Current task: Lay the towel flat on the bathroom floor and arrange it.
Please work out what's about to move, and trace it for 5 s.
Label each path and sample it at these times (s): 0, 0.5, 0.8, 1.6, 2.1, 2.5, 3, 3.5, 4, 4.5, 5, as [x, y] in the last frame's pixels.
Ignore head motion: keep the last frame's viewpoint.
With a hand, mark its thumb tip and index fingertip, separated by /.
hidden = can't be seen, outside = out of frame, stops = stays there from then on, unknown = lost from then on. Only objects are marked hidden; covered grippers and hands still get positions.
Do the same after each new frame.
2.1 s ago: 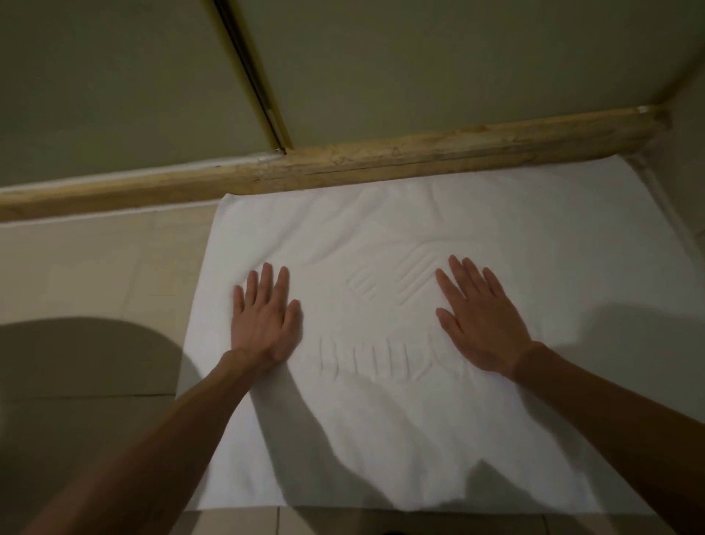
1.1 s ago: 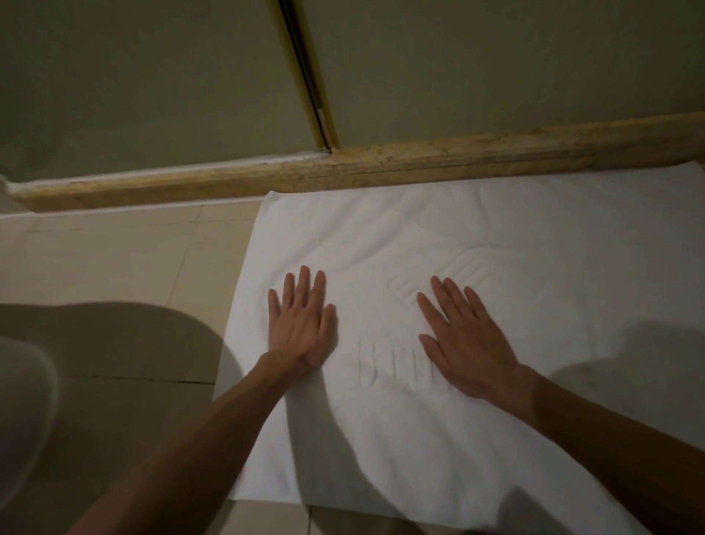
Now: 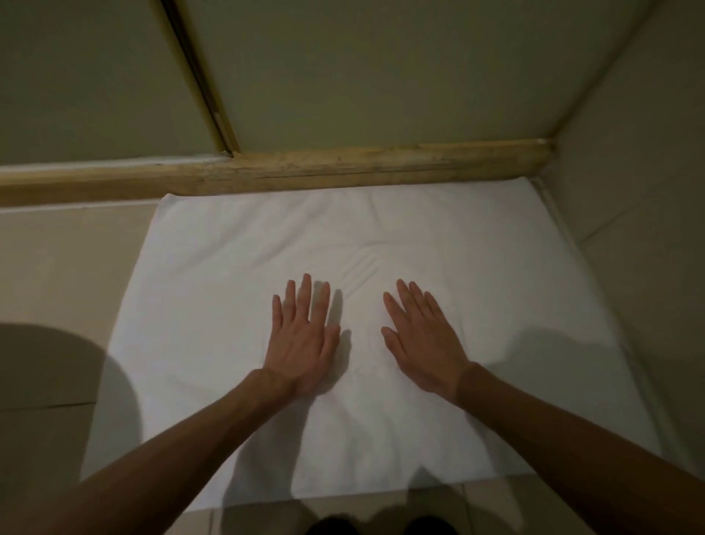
left hand: [339, 321]/[324, 280] [526, 335]/[511, 290] [546, 353]/[529, 307] [509, 351]/[499, 309] [421, 347]/[410, 304] [409, 349]/[399, 305] [404, 348]/[390, 305] [333, 353]/[323, 311] [257, 359]/[244, 318] [231, 363]/[215, 324] [160, 370]/[151, 334]
right hand: [384, 324]/[388, 290] [525, 338]/[529, 308] [541, 351]/[547, 315] [546, 352]/[548, 318] [547, 352]/[546, 318] [547, 351]/[548, 317] [407, 352]/[408, 314] [408, 356]/[405, 317] [407, 357]/[402, 314] [301, 383]/[305, 341] [305, 385]/[305, 343]

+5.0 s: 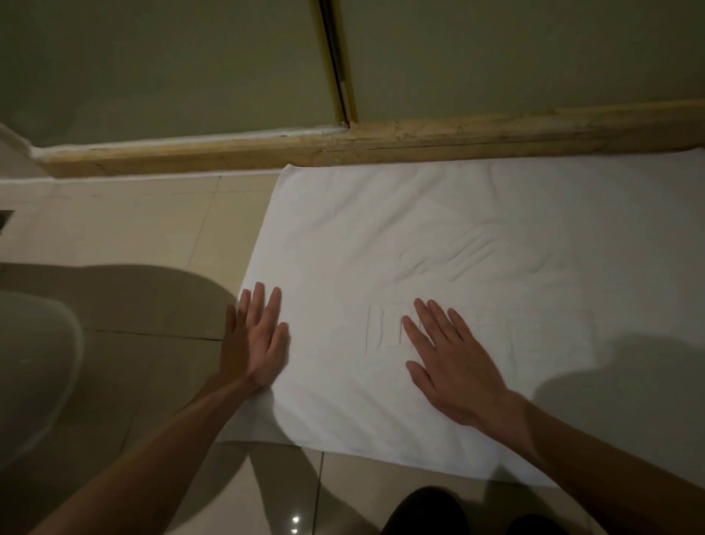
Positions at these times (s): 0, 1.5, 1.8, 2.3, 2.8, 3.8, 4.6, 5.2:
left hand: [283, 322]/[274, 290] outside [674, 447]/[672, 390] [593, 417]/[585, 361] [532, 406]/[527, 353] [404, 379]/[394, 330] [330, 373]/[312, 332] [282, 381]/[262, 338]
right hand: [411, 357]/[412, 317] outside outside [690, 415]/outside [548, 388]/[550, 343] [506, 387]/[508, 341] [435, 393]/[437, 349] [436, 393]/[439, 350]

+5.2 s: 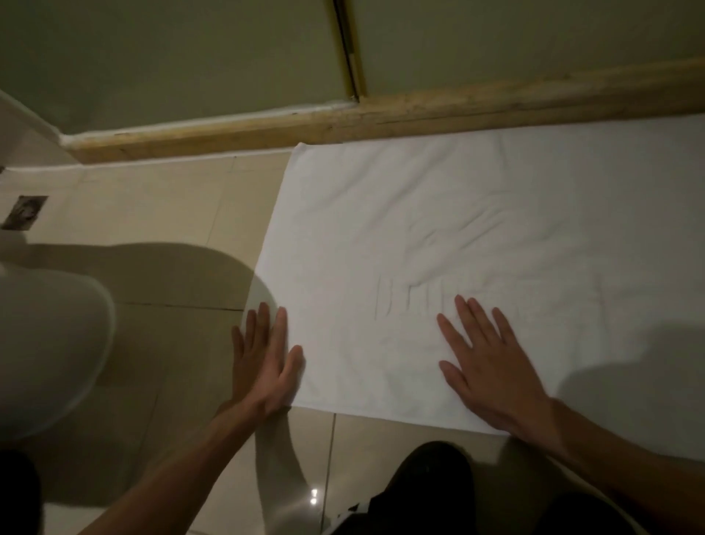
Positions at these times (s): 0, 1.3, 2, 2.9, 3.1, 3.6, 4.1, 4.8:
white embossed towel: [479, 260] [477, 262] [482, 254] [488, 248] [486, 249] [487, 245] [471, 250] [470, 265]
left hand: [297, 345]/[278, 307] [441, 299]/[436, 255] [422, 241]/[410, 204] [341, 168]/[321, 155] [341, 168]/[320, 153] [335, 177]/[314, 156] [296, 328]/[290, 305] [305, 374]/[288, 332]
right hand: [443, 355]/[447, 317] [537, 295]/[560, 255] [515, 264]/[526, 254] [458, 214]/[467, 202] [457, 218]/[466, 203] [451, 220]/[459, 199] [416, 328]/[414, 295] [408, 358]/[406, 331]

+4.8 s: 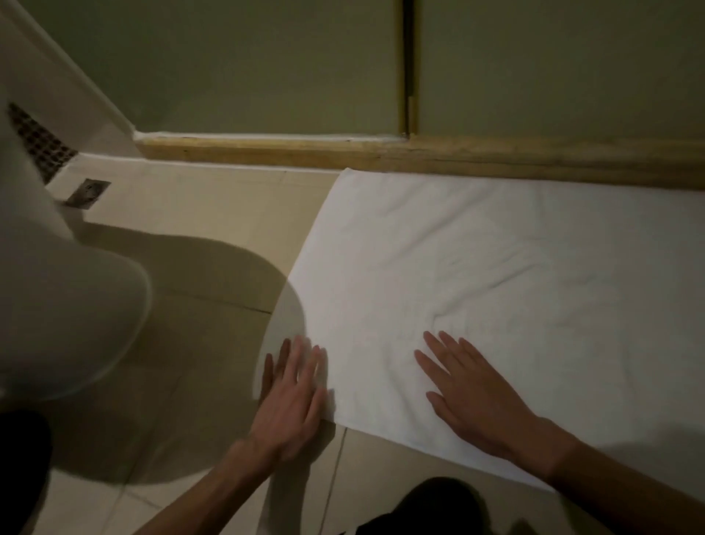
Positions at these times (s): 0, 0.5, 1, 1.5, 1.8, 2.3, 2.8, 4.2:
white embossed towel: [501, 303] [509, 301] [533, 299] [537, 296] [523, 286] [519, 284] [520, 282] [547, 252]
left hand: [325, 384]/[314, 340] [584, 412]/[584, 385] outside outside outside outside outside outside
right hand: [429, 384]/[427, 358] [619, 435]/[631, 396] outside outside outside outside outside outside

